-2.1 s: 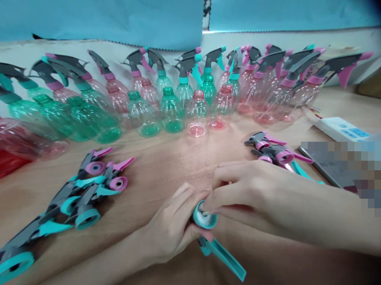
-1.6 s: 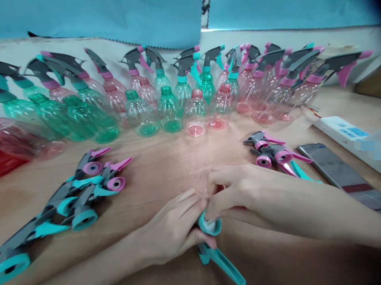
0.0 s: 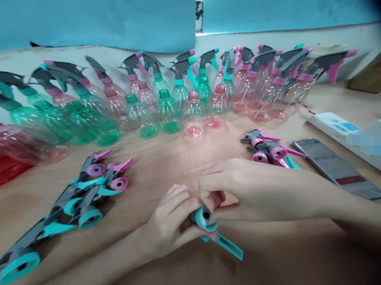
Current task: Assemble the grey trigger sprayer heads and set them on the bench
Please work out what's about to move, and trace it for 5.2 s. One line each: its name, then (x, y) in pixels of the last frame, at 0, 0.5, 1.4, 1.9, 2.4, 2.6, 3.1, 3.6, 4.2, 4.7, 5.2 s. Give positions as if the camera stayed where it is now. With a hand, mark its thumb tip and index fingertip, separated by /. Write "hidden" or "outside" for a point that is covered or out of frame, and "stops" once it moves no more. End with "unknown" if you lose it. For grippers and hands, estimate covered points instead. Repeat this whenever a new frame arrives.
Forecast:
grey trigger sprayer head with teal collar: (207, 226) (208, 229) (208, 226) (209, 234) (207, 230) (205, 226) (200, 215) (200, 213) (201, 213) stops
left hand: (216, 241)/(208, 210) (217, 242)/(209, 211) (219, 240)/(212, 208) (220, 246)/(207, 220) (213, 242)/(203, 219) (211, 236)/(202, 219) (206, 220)/(198, 214) (208, 218)/(203, 202) (211, 220)/(206, 195) (214, 219)/(204, 199) (215, 222)/(205, 199)
right hand: (214, 217)/(222, 217) (213, 219)/(218, 222) (221, 219)/(219, 226) (219, 222)/(226, 232) (219, 230)/(230, 224) (217, 226)/(225, 220) (219, 219)/(224, 219) (214, 208)/(210, 216) (216, 201)/(229, 209) (212, 195)/(225, 182) (217, 194)/(230, 210)

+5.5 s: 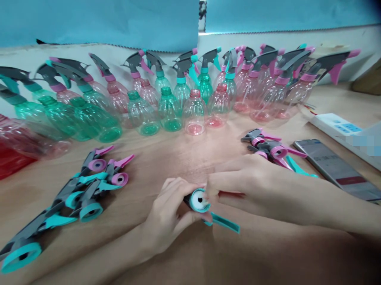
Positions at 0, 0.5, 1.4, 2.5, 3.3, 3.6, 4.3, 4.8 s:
grey trigger sprayer head with teal collar: (201, 206) (201, 211) (208, 222) (201, 217) (210, 203) (247, 156) (259, 144) (253, 137)
left hand: (212, 217)/(204, 194) (211, 221)/(205, 200) (218, 238)/(207, 217) (215, 224)/(202, 205) (227, 213)/(221, 201) (271, 168)/(258, 156) (281, 156)/(281, 138) (181, 174)/(182, 161)
right hand: (216, 199)/(223, 214) (210, 205)/(215, 205) (212, 207)/(220, 217) (213, 206)/(219, 208) (246, 236)/(235, 232) unknown

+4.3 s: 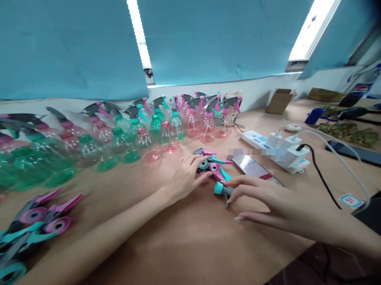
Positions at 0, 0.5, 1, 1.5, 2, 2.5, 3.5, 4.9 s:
grey trigger sprayer head with teal collar: (205, 165) (200, 159) stops
grey trigger sprayer head with teal collar: (15, 252) (15, 252) (15, 252) (32, 263) (79, 264) (127, 238) (124, 232) (124, 215)
left hand: (210, 174)/(208, 160) (119, 209)/(122, 195) outside outside/(32, 279) outside/(63, 275) (126, 239)/(128, 236) (128, 228)/(120, 243) (119, 220)/(118, 234)
right hand: (240, 218)/(233, 210) (178, 247)/(177, 240) (65, 274)/(68, 270) (31, 282)/(43, 265) (54, 278)/(60, 278) (127, 225)/(130, 240) (126, 226)/(119, 236) (133, 229)/(111, 232)

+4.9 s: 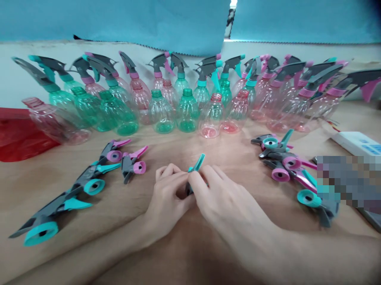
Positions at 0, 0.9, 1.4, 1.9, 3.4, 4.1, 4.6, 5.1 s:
grey trigger sprayer head with teal collar: (193, 179) (197, 184) (198, 183) (198, 185) (197, 185) (219, 210) (337, 197) (334, 180)
left hand: (192, 184)/(191, 197) (204, 193)/(202, 186) (207, 196)/(204, 184) (205, 196)/(206, 194) (201, 192)/(200, 194) (213, 210)/(215, 178) (274, 221)/(297, 178) (271, 184)/(282, 172)
right hand: (217, 201)/(195, 195) (205, 176)/(206, 180) (208, 179)/(202, 188) (212, 184)/(204, 195) (203, 192)/(207, 200) (220, 233)/(207, 208) (330, 205)/(317, 189) (307, 175)/(302, 172)

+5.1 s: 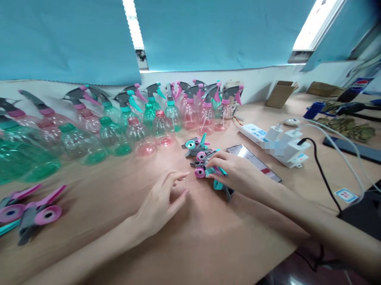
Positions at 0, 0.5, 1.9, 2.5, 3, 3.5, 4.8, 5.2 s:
grey trigger sprayer head with teal collar: (219, 172) hidden (211, 171) stops
grey trigger sprayer head with pink collar: (40, 214) (40, 214) (69, 254) (50, 261) (46, 263) (58, 262) (43, 262) (39, 265)
left hand: (184, 191)/(188, 177) (140, 200)/(146, 193) (85, 258)/(74, 242) (75, 263)/(70, 244) (69, 270)/(66, 248) (65, 267)/(65, 252) (68, 267)/(74, 248) (74, 269)/(69, 249)
right hand: (210, 173)/(209, 171) (184, 180)/(182, 178) unknown

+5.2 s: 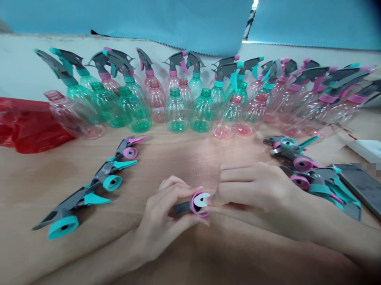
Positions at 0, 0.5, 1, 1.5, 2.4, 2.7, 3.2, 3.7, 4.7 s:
grey trigger sprayer head with pink collar: (198, 205) (200, 209) (199, 208) (198, 207) (199, 212) (199, 211) (208, 218) (259, 220) (309, 170)
left hand: (208, 218)/(203, 199) (211, 219)/(206, 202) (213, 223)/(206, 201) (213, 223)/(203, 202) (207, 220)/(203, 209) (207, 221)/(203, 205) (216, 228)/(217, 206) (245, 220)/(262, 205) (287, 192)/(292, 169)
right hand: (213, 207)/(220, 218) (220, 217)/(215, 231) (215, 215)/(209, 228) (213, 209)/(205, 220) (209, 218)/(214, 223) (211, 208)/(222, 218) unknown

